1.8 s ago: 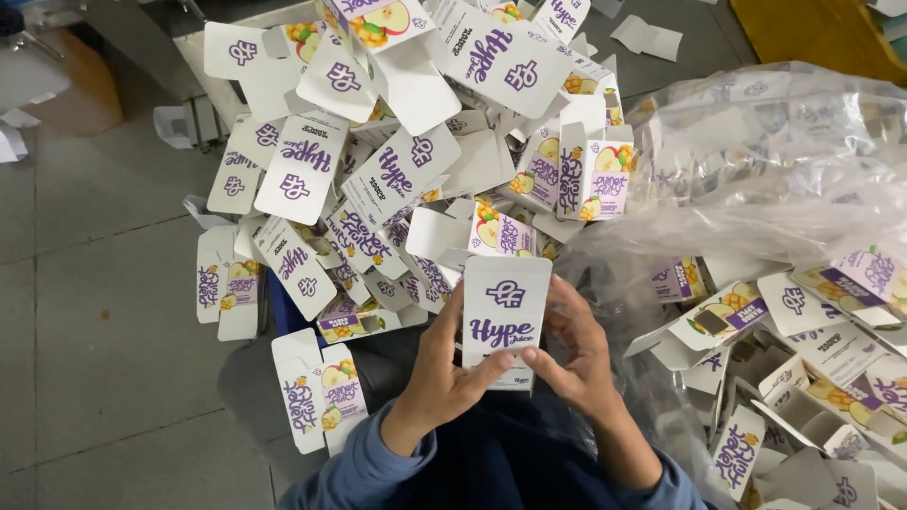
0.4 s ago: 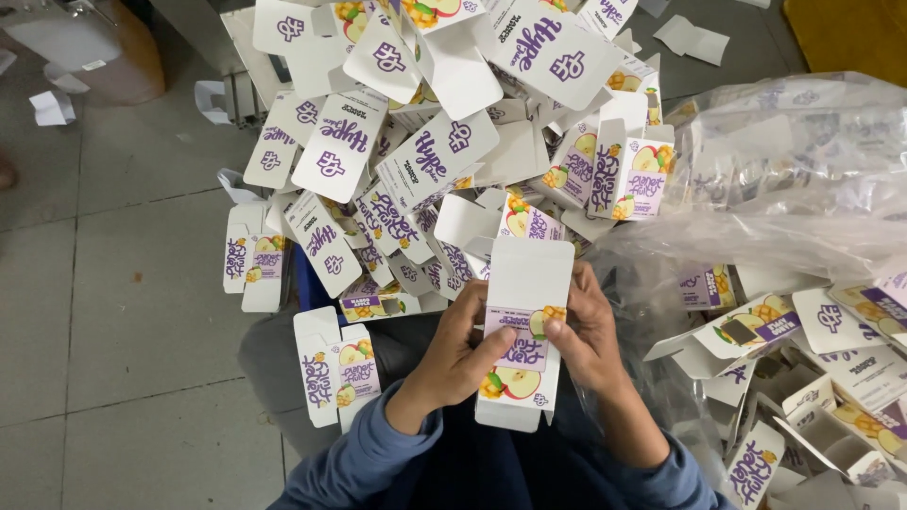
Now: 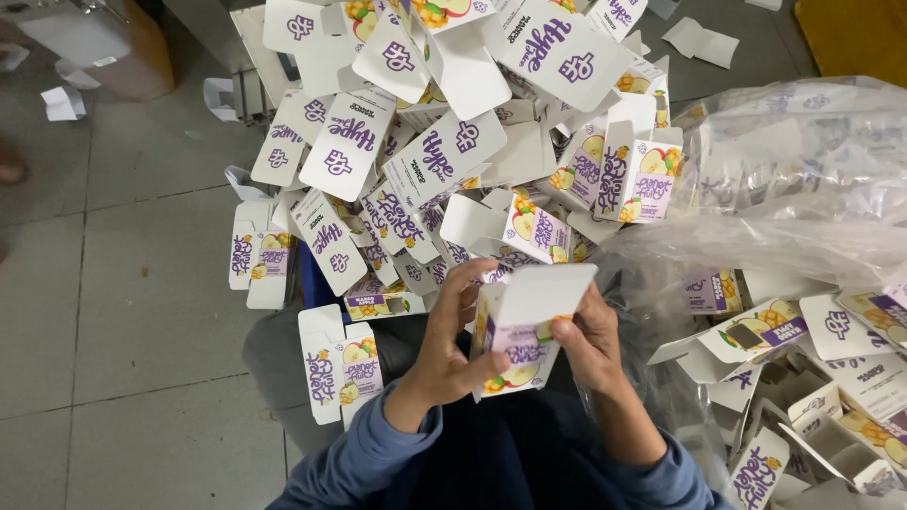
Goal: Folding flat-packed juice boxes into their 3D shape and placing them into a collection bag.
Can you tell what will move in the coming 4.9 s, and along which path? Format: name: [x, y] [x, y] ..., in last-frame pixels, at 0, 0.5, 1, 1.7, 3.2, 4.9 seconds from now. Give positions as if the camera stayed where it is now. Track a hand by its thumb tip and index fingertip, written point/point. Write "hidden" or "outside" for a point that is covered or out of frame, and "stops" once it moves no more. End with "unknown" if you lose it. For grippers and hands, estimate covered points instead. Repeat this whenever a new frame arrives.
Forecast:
white and purple juice box: [522, 333] [520, 298] [516, 319] [505, 334] [495, 336] [522, 359]
left hand: [510, 359]/[485, 265] [547, 349]/[482, 264] [527, 348]/[499, 298] [533, 368]/[482, 279] [521, 343]/[478, 266] [484, 345]/[470, 278]
right hand: [557, 328]/[541, 321] [539, 353]/[584, 304] [538, 343]/[545, 310] [547, 338]/[539, 321] [520, 325]/[511, 284] [549, 346]/[554, 284]

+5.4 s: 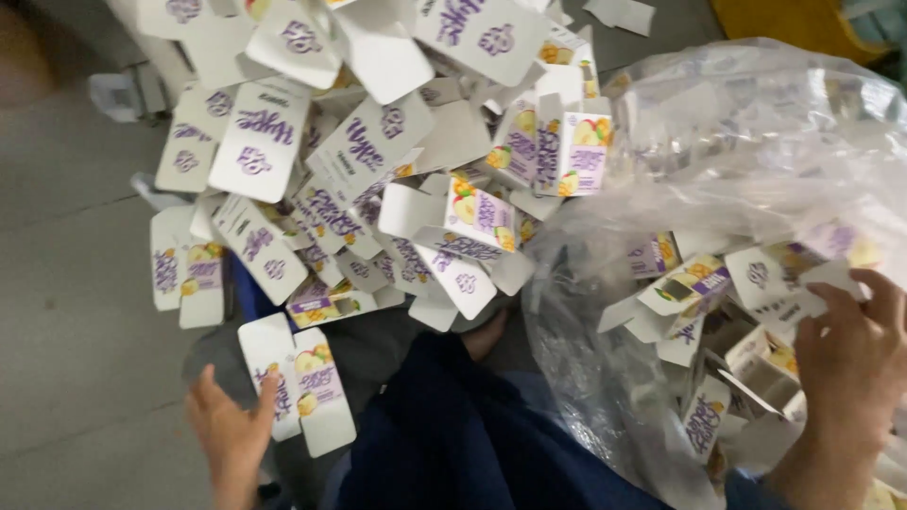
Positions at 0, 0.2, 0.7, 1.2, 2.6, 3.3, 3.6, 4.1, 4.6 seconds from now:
white and purple juice box: [296, 382] [294, 385] [213, 414] [319, 403] [351, 365] [353, 415] [361, 410] [359, 411] [340, 385]
left hand: [276, 377]/[212, 372] [342, 382]/[258, 368] [297, 387]/[273, 381] [357, 428]/[378, 321] [386, 340]/[369, 326] [377, 378]/[342, 296] [381, 365]/[348, 301] [372, 352]/[371, 327] [429, 374]/[334, 301]
right hand: [832, 326]/[828, 288] [808, 288]/[802, 259] [560, 335]/[557, 301] [412, 340]/[407, 320] [417, 361]/[418, 355] [427, 353]/[417, 275] [436, 333]/[413, 288] [423, 344]/[410, 248] [419, 351]/[422, 313]

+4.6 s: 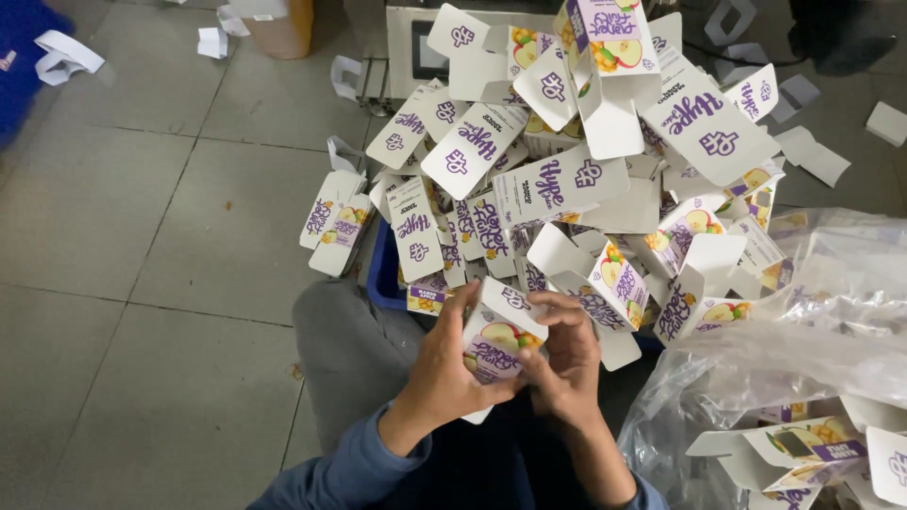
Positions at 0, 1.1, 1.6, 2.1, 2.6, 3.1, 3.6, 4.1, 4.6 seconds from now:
white and purple juice box: [499, 343] [475, 308] [519, 309] [497, 336] [505, 361] [500, 364] [502, 368] [503, 353] [504, 354]
left hand: [526, 382]/[476, 283] [444, 302]/[472, 280] [435, 378]/[485, 316] [480, 366]/[465, 285] [496, 368]/[488, 341] [491, 367]/[488, 340] [498, 365]/[490, 333] [511, 366]/[489, 295] [506, 354]/[484, 287]
right hand: [523, 358]/[539, 326] [519, 361]/[506, 295] [521, 334]/[549, 277] [515, 374]/[533, 286] [532, 359]/[542, 314] [528, 369]/[530, 338] [527, 365]/[570, 337] [536, 349]/[530, 322] [525, 341]/[514, 298]

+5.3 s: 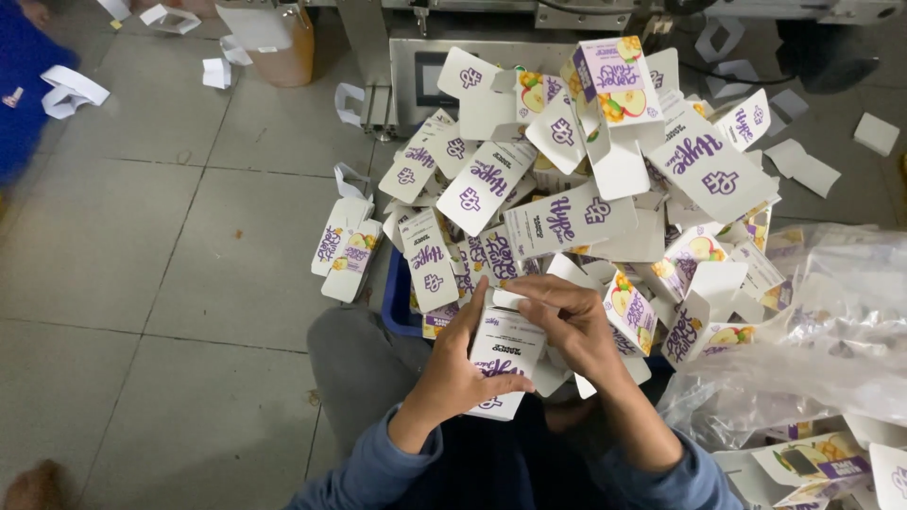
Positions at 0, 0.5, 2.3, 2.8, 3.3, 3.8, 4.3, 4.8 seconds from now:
white and purple juice box: [506, 350] [482, 293] hidden hidden hidden hidden hidden hidden
white and purple juice box: [346, 249] [346, 249] [359, 230] [356, 228] [317, 196] [447, 298] [499, 267] [505, 312]
left hand: [533, 394]/[488, 282] [509, 326]/[469, 222] [378, 241]/[335, 219] [377, 255]/[327, 235] [357, 225]/[324, 213] [422, 297]/[449, 284] [501, 311]/[454, 221] [498, 307]/[493, 287]
right hand: [522, 310]/[506, 291] [498, 293]/[512, 244] unknown

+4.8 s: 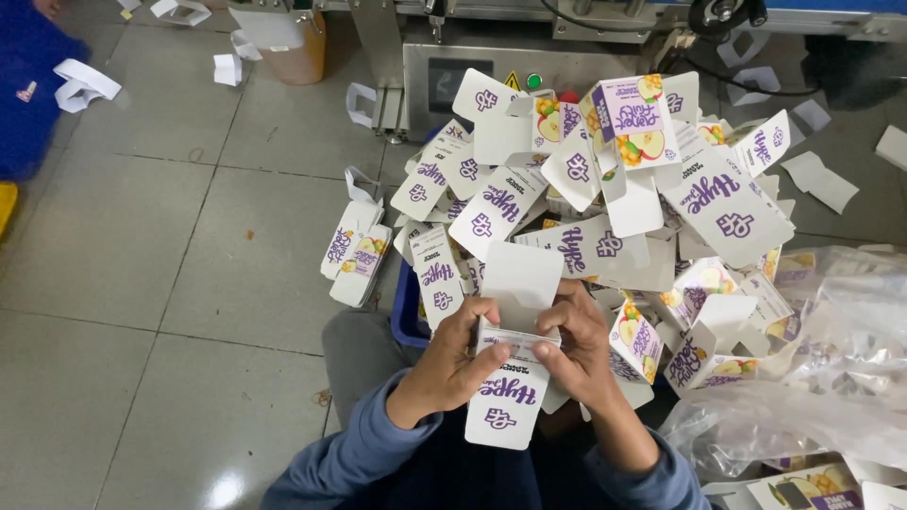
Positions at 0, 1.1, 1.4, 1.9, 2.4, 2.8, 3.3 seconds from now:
white and purple juice box: [513, 354] [508, 338] [507, 329] [512, 336] [521, 343] [509, 342] [515, 350]
left hand: [507, 348]/[501, 324] [516, 350]/[482, 286] [524, 360]/[475, 266] [526, 365]/[488, 277] [533, 374]/[501, 286] [525, 371]/[499, 276] [526, 380]/[516, 286]
right hand: [535, 346]/[537, 339] [527, 331]/[543, 313] [527, 337]/[530, 324] [524, 335]/[514, 300] [536, 321]/[529, 300] [517, 347]/[508, 309] [522, 356]/[509, 327]

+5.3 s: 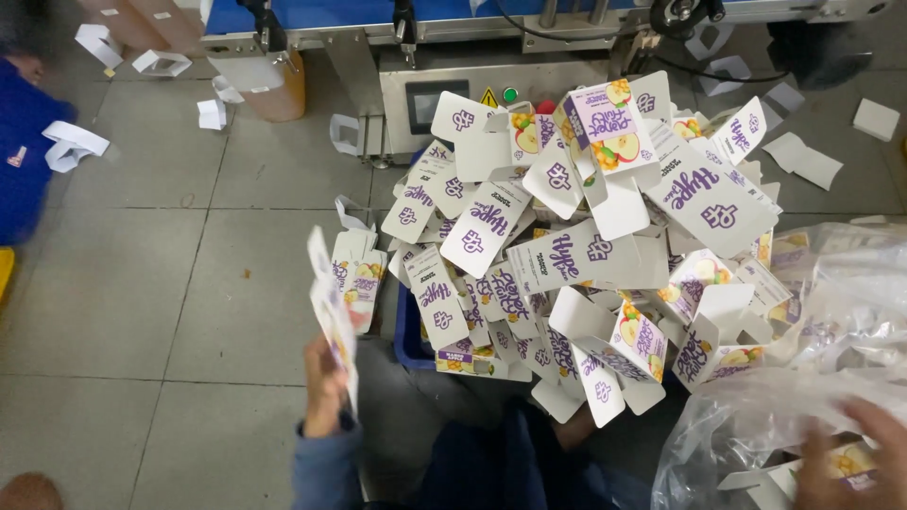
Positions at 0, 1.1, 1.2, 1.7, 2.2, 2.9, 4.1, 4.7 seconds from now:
white and purple juice box: [333, 315] [490, 378] [493, 385] [481, 340] [487, 343] [497, 360] [482, 384] [471, 370]
left hand: [346, 376]/[354, 327] [450, 442]/[489, 379] [458, 449]/[498, 358] [504, 386]/[434, 311] [505, 382]/[448, 311] [505, 382]/[495, 366] [482, 392]/[444, 310] [468, 341]/[463, 321]
right hand: [819, 425]/[856, 409] [519, 393]/[533, 334] [510, 395]/[512, 346] [523, 359]/[523, 335] [510, 355]/[507, 352] [498, 372]/[510, 354] [511, 380]/[507, 303] [496, 337]/[505, 308]

